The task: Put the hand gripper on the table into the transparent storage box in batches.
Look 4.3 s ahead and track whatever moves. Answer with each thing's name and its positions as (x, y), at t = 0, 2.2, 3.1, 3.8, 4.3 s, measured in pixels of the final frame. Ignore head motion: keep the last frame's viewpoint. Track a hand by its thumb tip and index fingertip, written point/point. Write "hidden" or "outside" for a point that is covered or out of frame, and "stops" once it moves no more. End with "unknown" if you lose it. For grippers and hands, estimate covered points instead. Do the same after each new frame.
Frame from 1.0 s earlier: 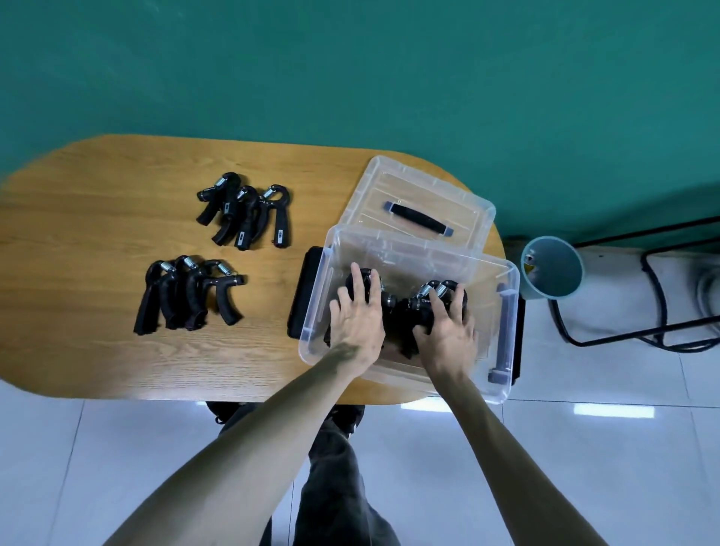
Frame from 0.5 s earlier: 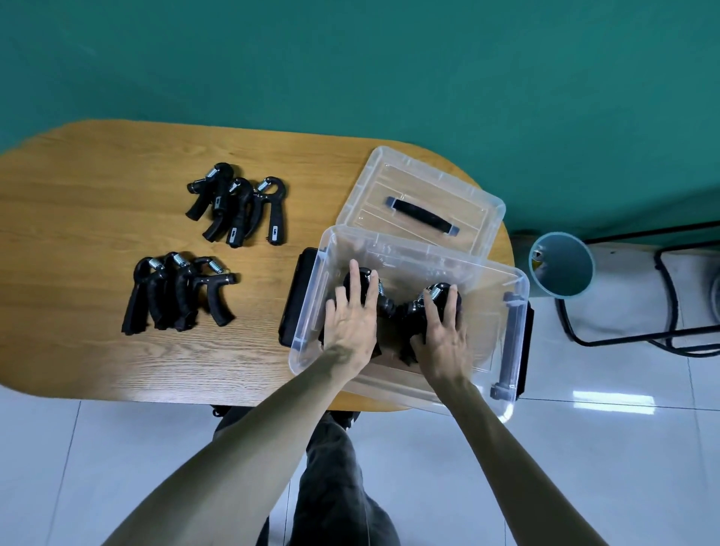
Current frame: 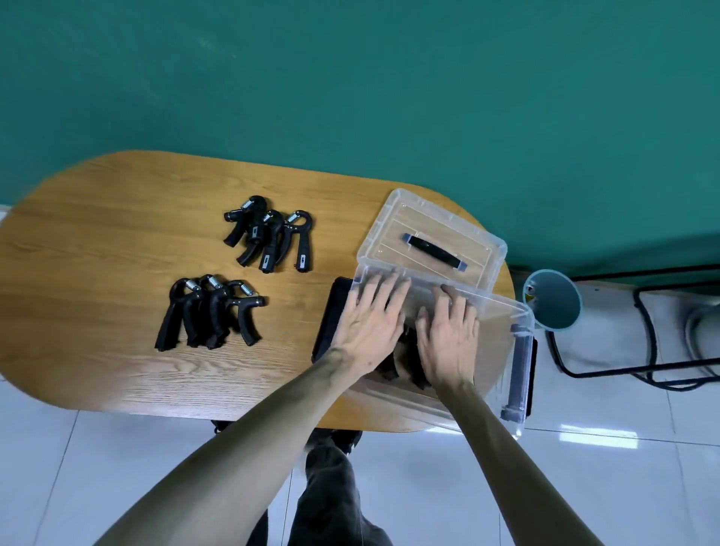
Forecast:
black hand gripper: (180, 311) (159, 300) (251, 270) (394, 326) (384, 331)
black hand gripper: (245, 220) (235, 222) (335, 261) (477, 343) (454, 343)
left hand: (400, 312)/(400, 276) (191, 306)/(165, 268) (277, 273)/(257, 224) (415, 334)/(409, 288) (396, 338)/(394, 297)
right hand: (429, 313)/(439, 295) (227, 237)/(228, 209) (316, 284)/(327, 234) (458, 367)/(479, 322) (439, 359)/(456, 321)

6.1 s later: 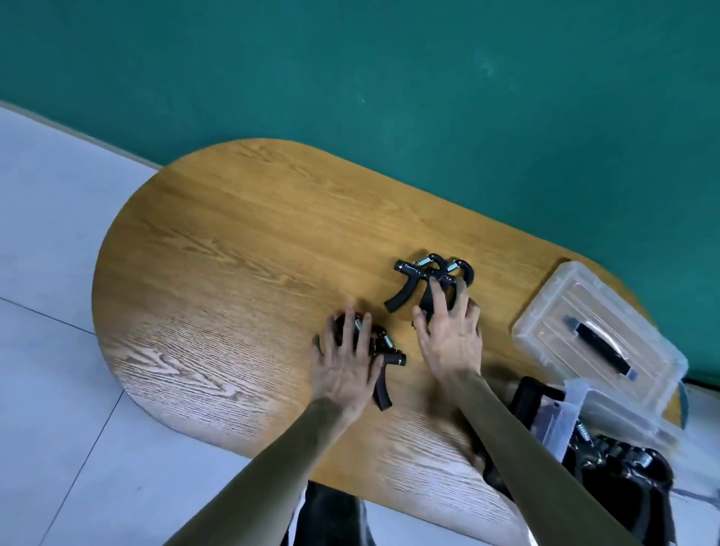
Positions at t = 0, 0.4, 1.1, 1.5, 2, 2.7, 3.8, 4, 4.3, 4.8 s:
black hand gripper: (349, 349) (348, 348) (339, 338) (377, 329) (552, 410) (594, 486) (588, 480) stops
black hand gripper: (419, 281) (417, 284) (431, 303) (478, 331) (642, 425) (667, 520) (658, 507) stops
left hand: (383, 352)/(362, 310) (362, 362)/(360, 310) (351, 349)/(353, 297) (393, 337)/(393, 280) (569, 416)/(583, 356) (605, 492)/(626, 442) (621, 463)/(617, 403) (547, 433)/(538, 371) (440, 385)/(427, 330) (396, 388)/(389, 346)
right hand: (419, 307)/(438, 278) (395, 283)/(422, 255) (418, 316)/(423, 275) (456, 351)/(472, 299) (617, 446)/(651, 397) (650, 542)/(679, 498) (665, 479)/(687, 453) (618, 447)/(637, 416) (526, 395)/(542, 363) (445, 329)/(457, 304)

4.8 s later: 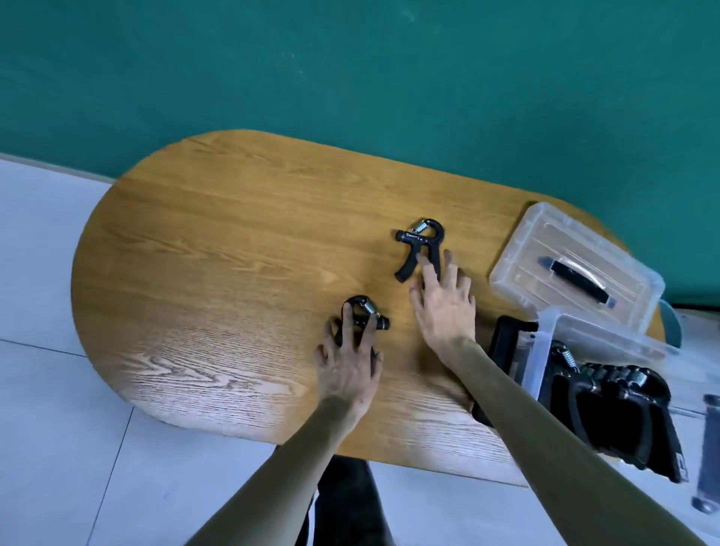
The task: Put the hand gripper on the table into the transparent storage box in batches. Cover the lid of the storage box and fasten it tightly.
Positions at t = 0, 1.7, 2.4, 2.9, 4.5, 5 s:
black hand gripper: (358, 329) (399, 308) (609, 382) (560, 385) stops
black hand gripper: (421, 248) (482, 308) (685, 409) (646, 409) (641, 414) (641, 414)
left hand: (380, 349)/(368, 310) (425, 321)/(415, 266) (644, 399)/(658, 344) (586, 398)/(597, 351) (607, 232)/(584, 203) (575, 255)/(558, 229)
right hand: (417, 283)/(425, 258) (458, 336)/(479, 284) (663, 436)/(698, 390) (638, 430)/(660, 385) outside unknown

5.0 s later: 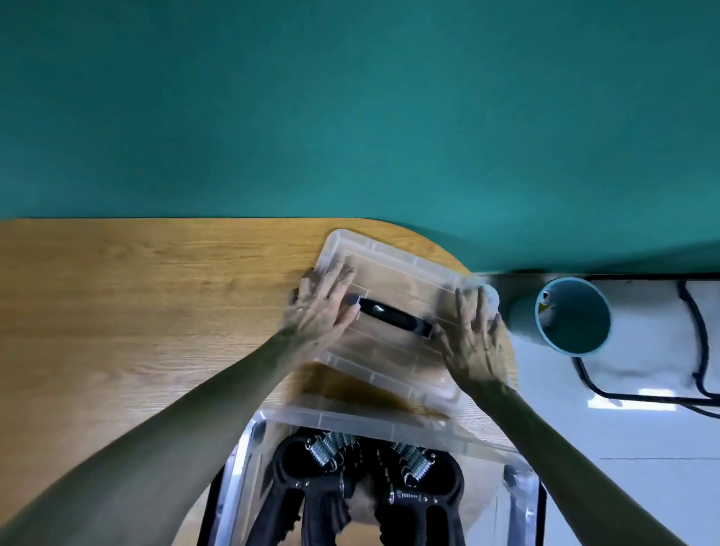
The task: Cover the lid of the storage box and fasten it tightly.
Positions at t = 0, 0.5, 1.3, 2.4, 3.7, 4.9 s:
transparent box lid with black handle: (394, 317) (397, 303) (422, 279) (376, 519) stops
left hand: (358, 300)/(350, 264) (374, 287)/(360, 240) (393, 274)/(363, 203) outside/(302, 499) outside/(232, 484) outside/(281, 496)

